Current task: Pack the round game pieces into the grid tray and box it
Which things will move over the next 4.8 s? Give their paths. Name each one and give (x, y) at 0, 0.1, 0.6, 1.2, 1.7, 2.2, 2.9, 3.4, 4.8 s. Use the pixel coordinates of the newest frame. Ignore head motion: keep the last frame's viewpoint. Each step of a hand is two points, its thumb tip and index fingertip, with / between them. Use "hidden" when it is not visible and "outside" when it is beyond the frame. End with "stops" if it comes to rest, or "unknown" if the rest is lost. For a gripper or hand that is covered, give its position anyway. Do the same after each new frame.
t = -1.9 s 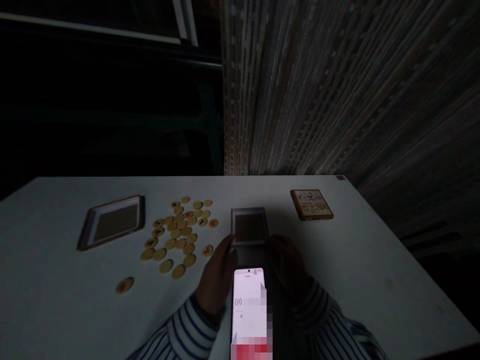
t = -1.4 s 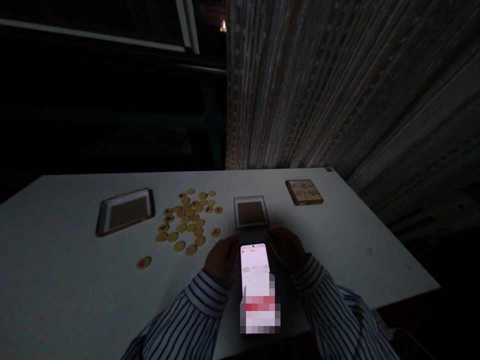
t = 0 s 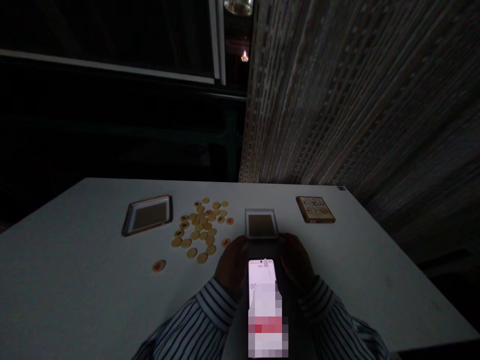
round wooden game piece with red character: (226, 242) (226, 242) hidden hidden hidden hidden hidden hidden (242, 229)
left hand: (246, 250)/(246, 238) (243, 250)/(245, 240) (230, 240)/(231, 231) (225, 244)/(224, 233) (225, 248)/(225, 240) (223, 246)/(225, 241) (223, 247)/(226, 243) (224, 243)/(225, 235) (241, 232)/(242, 224)
right hand: (284, 243)/(277, 235) (284, 243)/(277, 236) (284, 243)/(280, 239) (267, 237)/(264, 233) (237, 237)/(238, 242) (230, 245)/(231, 245) (229, 246)/(226, 247) (230, 241)/(231, 241) (249, 235)/(242, 227)

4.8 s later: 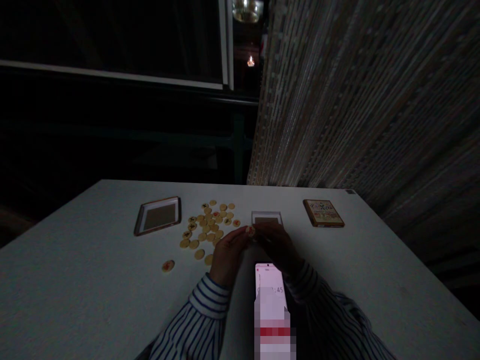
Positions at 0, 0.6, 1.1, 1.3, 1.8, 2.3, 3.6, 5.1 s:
round wooden game piece with red character: (250, 231) (261, 229) (267, 226) (267, 225) hidden hidden hidden hidden
left hand: (248, 234)/(249, 227) (261, 232)/(259, 224) (268, 231)/(269, 224) (265, 229)/(267, 225) (252, 232)/(251, 229) (253, 234)/(254, 230) stops
right hand: (256, 237)/(249, 229) (268, 234)/(259, 227) (270, 232)/(263, 228) (271, 231)/(265, 230) (282, 232)/(277, 226) (285, 232)/(281, 224) (286, 235)/(284, 229) (282, 240)/(280, 237)

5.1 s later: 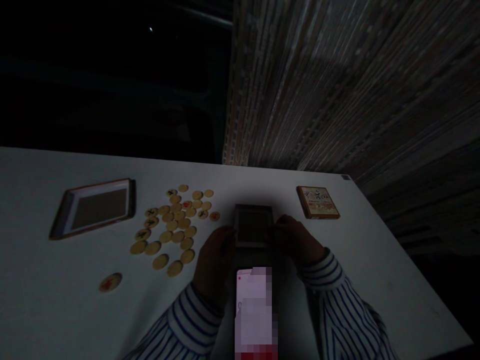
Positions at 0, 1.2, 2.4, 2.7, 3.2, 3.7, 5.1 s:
right hand: (269, 238)/(268, 233) (269, 237)/(265, 233) (271, 241)/(267, 238) (270, 241)/(268, 241) (272, 242)/(267, 238) (272, 250)/(267, 241) (273, 248)/(270, 242)

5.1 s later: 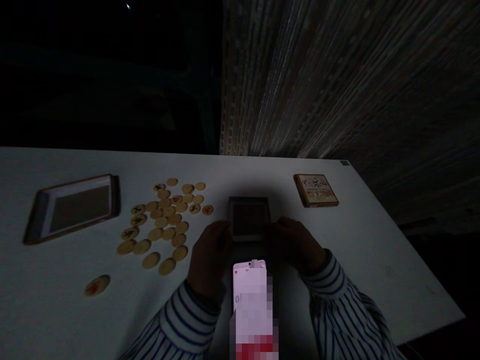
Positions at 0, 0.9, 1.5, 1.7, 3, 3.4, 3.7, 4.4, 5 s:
left hand: (229, 234)/(230, 223) (227, 234)/(229, 222) (228, 234)/(229, 223) (227, 234)/(229, 223) (209, 217)/(205, 205) (209, 214)/(205, 207) (209, 213)/(206, 209) (213, 214)/(212, 202) (235, 222)/(234, 211)
right hand: (270, 239)/(267, 233) (270, 236)/(265, 221) (269, 234)/(264, 220) (270, 232)/(265, 221) (265, 224)/(265, 216) (260, 229)/(258, 218) (260, 231)/(255, 220) (264, 228)/(260, 221) (266, 228)/(261, 222)

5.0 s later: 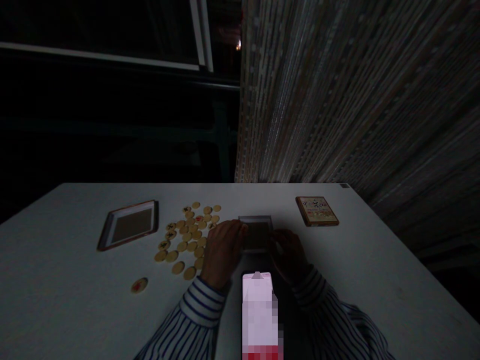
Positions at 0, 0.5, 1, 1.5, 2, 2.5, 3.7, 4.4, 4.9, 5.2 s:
left hand: (245, 234)/(245, 226) (252, 239)/(255, 233) (260, 248)/(262, 240) (261, 249)/(261, 239) (255, 245)/(259, 242) stops
right hand: (271, 242)/(267, 236) (272, 240)/(268, 236) (267, 244)/(263, 239) (267, 245)/(263, 240) (266, 247)/(261, 244) (265, 246)/(260, 240) (266, 246)/(262, 240) (267, 247)/(262, 242) (266, 248)/(260, 242) (263, 251)/(257, 241)

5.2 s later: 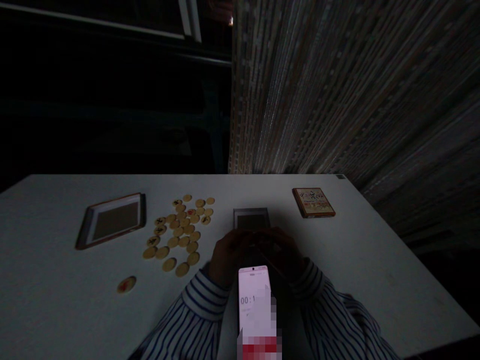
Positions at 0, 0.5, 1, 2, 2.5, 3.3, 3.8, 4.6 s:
left hand: (251, 237)/(255, 234) (253, 238)/(255, 235) (236, 230)/(236, 226) stops
right hand: (259, 245)/(253, 235) (257, 245)/(252, 236) (268, 238)/(263, 230) (259, 241)/(258, 236) (260, 239)/(258, 235) (261, 236)/(258, 237) (260, 236)/(259, 237) (266, 236)/(268, 236)

